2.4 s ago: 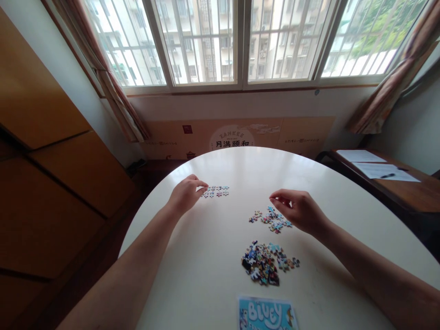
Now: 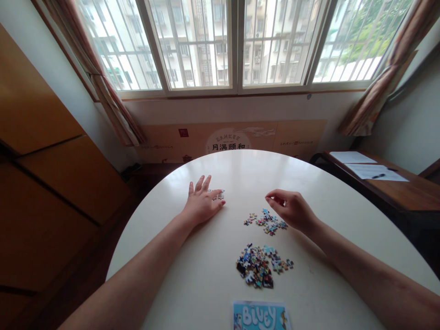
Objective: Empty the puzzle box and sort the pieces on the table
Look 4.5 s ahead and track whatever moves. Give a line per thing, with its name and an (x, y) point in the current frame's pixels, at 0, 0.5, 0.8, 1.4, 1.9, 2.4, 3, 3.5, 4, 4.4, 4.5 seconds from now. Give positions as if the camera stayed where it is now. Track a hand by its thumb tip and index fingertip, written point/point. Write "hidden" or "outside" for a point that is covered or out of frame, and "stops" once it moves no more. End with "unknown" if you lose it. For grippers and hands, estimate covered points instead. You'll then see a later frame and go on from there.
pale blue-green puzzle piece: hidden hidden hidden hidden hidden (253, 229) (190, 205) (194, 204) stops
left hand: (223, 201)/(221, 192) (222, 205)/(221, 196) (222, 205)/(221, 199) (242, 238)/(248, 242) (245, 243)/(251, 244) (253, 233)/(254, 235) (189, 206)/(184, 209) (192, 206)/(189, 207) stops
right hand: (268, 200)/(267, 202) (268, 200)/(267, 202) (269, 201)/(268, 202) (278, 249)/(274, 248) (281, 253)/(278, 254) (256, 235)/(258, 235) (282, 190)/(282, 191) (278, 194)/(278, 195) stops

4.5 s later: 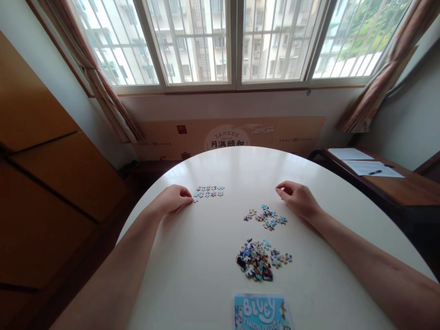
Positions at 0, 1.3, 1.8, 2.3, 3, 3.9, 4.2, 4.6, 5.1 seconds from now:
turquoise puzzle piece: hidden (250, 229) (208, 211) (205, 206) (201, 202) stops
navy and white puzzle piece: hidden hidden hidden hidden hidden hidden (249, 240) (247, 230) (241, 230)
left hand: (194, 202)/(191, 203) (238, 233)/(251, 231) (199, 214)/(206, 214) (202, 205)/(205, 205) (199, 199)/(201, 200) (214, 206)/(214, 207) (238, 238)/(243, 240) (237, 241)/(246, 244) (235, 232)/(241, 233)
right hand: (277, 190)/(277, 192) (263, 205)/(273, 209) (269, 200)/(280, 207) (268, 202)/(279, 208) (267, 203)/(278, 208) (264, 213)/(267, 214) (264, 239)/(253, 245) (260, 231)/(250, 237) (265, 214)/(253, 215)

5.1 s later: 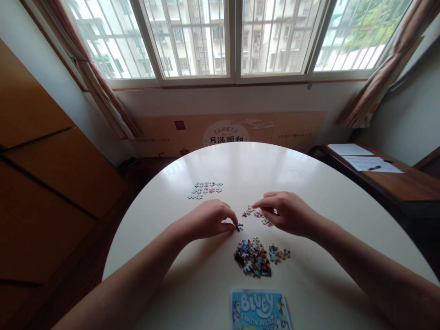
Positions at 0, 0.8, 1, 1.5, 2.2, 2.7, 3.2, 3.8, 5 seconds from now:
blue puzzle piece: hidden (241, 249) (241, 244) (238, 237) (202, 192) (207, 196) (207, 198) (205, 198) hidden
left hand: (234, 228)/(239, 229) (238, 249)/(248, 251) (236, 245)/(244, 248) (233, 241)/(242, 236) (202, 195)/(202, 193) (205, 200)/(206, 197) (204, 199)/(207, 197) (202, 192)/(204, 190) (215, 192)/(219, 189)
right hand: (264, 210)/(252, 211) (269, 237)/(249, 248) (267, 241)/(249, 250) (264, 234)/(248, 239) (264, 216)/(253, 219) (265, 215)/(253, 219) (263, 216)/(253, 220) (265, 214)/(254, 219) (274, 195)/(265, 196)

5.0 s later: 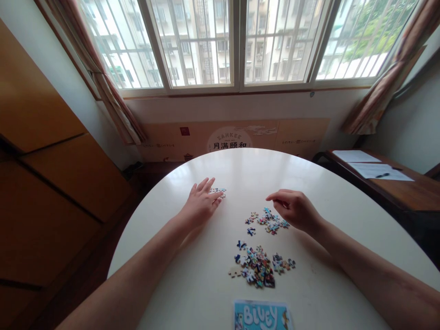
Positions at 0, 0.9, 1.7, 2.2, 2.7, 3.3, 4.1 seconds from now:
left hand: (219, 198)/(222, 195) (212, 192)/(217, 190) (212, 199)/(216, 199) (220, 196)/(220, 189) (221, 195)/(224, 189) (237, 245)/(242, 242) (232, 259)/(227, 256)
right hand: (277, 202)/(268, 202) (281, 195)/(273, 195) (281, 196)/(272, 196) (280, 196)/(271, 195) (280, 195)/(271, 195) (266, 232)/(254, 241) (266, 237)/(255, 246)

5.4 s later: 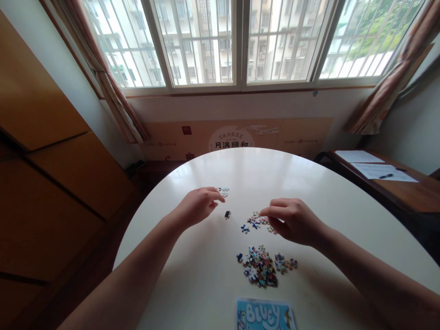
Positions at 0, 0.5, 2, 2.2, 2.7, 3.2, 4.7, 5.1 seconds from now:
black patterned puzzle piece: (228, 214) (227, 213) (225, 201) stops
dark blue and tan puzzle piece: (240, 258) (240, 258) (240, 258) (240, 258) (240, 258) (241, 246) (252, 218) (252, 220)
left hand: (217, 204)/(225, 206) (226, 216)/(227, 216) (222, 202)/(226, 204) (223, 203)/(227, 203) (237, 248)/(239, 246) (235, 251)/(238, 251) (247, 225)/(250, 219) (252, 230)/(255, 225)
right hand: (270, 216)/(261, 218) (269, 216)/(260, 219) (270, 218)/(260, 221) (269, 228)/(257, 235) (271, 245)/(255, 253) (271, 232)/(262, 240) (255, 218)/(254, 218) (253, 222)/(255, 216)

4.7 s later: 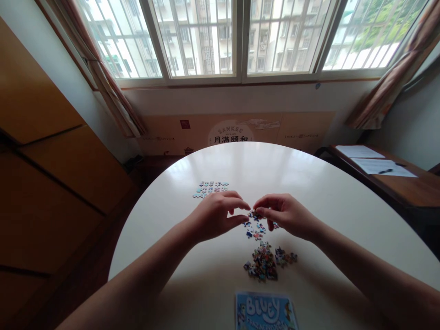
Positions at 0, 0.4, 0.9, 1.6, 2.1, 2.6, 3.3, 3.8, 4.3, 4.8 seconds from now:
dark blue and tan puzzle piece: (252, 213) (252, 215) (210, 188) (217, 197) stops
green patterned puzzle piece: hidden hidden hidden hidden hidden hidden hidden (264, 244) (269, 235) (271, 238)
left hand: (248, 219)/(250, 214) (252, 224)/(256, 219) (208, 190)/(208, 190) (216, 200)/(219, 195) (217, 198)/(220, 198) (219, 197)/(221, 194) (242, 231)/(252, 234) (248, 233)/(262, 237) (251, 242)/(264, 252) (246, 240)/(255, 243)
right hand: (255, 213)/(254, 212) (254, 217)/(255, 211) (274, 197)/(269, 194) (279, 193)/(273, 192) (279, 194)/(272, 193) (283, 192)/(278, 191) (276, 230)/(265, 238) (282, 240)/(267, 250) (280, 235)/(271, 240) (279, 239)/(275, 240)

